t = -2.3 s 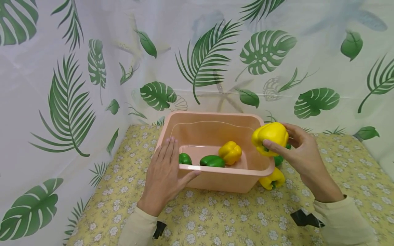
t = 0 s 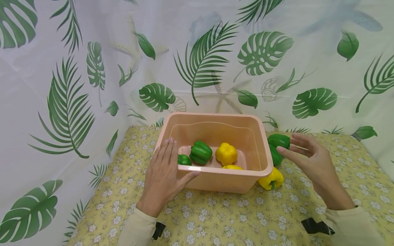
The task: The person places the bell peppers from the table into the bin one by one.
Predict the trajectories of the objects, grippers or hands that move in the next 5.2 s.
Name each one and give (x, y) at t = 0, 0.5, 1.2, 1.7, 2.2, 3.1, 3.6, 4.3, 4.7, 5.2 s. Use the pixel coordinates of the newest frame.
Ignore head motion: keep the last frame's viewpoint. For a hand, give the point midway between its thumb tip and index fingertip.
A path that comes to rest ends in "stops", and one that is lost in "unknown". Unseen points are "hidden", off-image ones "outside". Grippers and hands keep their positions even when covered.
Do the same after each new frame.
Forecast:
right hand: (285, 140) (283, 148) (280, 157) (278, 159) (276, 162) (273, 166) stops

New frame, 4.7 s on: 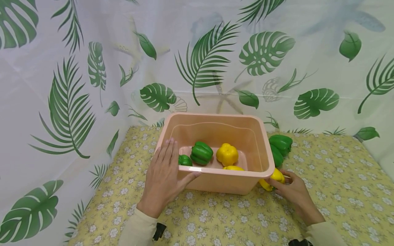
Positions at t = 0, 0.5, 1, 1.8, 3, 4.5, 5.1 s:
yellow bell pepper: (272, 180) (272, 180) (275, 175) (281, 167) (286, 146) (283, 135) (279, 135)
right hand: (273, 169) (273, 169) (276, 166) (281, 161) (289, 143) (286, 134) (282, 134)

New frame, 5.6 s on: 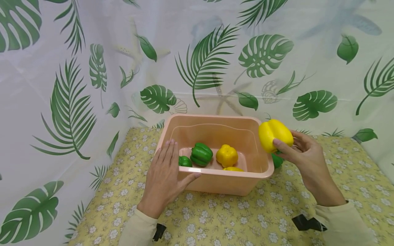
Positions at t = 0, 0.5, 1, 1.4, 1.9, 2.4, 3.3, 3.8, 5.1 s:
yellow bell pepper: (275, 136) (274, 137) (273, 137) (272, 137) (271, 136) (271, 136) (238, 165) stops

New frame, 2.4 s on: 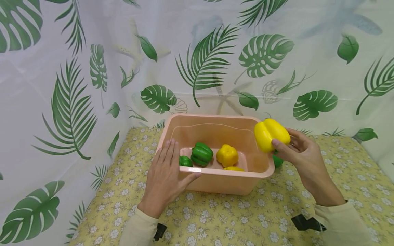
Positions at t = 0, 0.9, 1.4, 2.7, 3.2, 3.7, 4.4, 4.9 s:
yellow bell pepper: (272, 135) (238, 165) stops
right hand: (275, 135) (281, 133) (281, 134) (282, 136) (283, 139) (282, 141) (279, 145) (277, 147)

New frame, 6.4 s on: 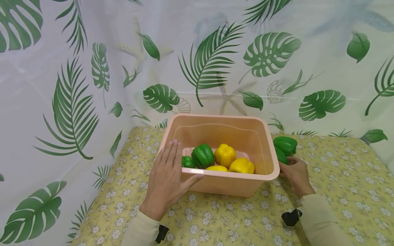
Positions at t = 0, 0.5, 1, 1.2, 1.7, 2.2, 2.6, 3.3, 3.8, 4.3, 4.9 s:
green bell pepper: (281, 157) (281, 157) (281, 158) (281, 158) (281, 158) (283, 157) (285, 152) (292, 145) (296, 138) (293, 133) (288, 130)

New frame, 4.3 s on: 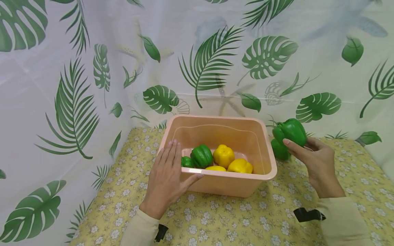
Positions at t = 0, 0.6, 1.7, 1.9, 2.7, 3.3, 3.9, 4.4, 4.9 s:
green bell pepper: (291, 133) (285, 130) (273, 130) (272, 131) (202, 160) stops
right hand: (291, 138) (286, 135) (275, 136) (274, 136) (276, 134) (279, 132) (283, 130) (291, 129) (295, 131)

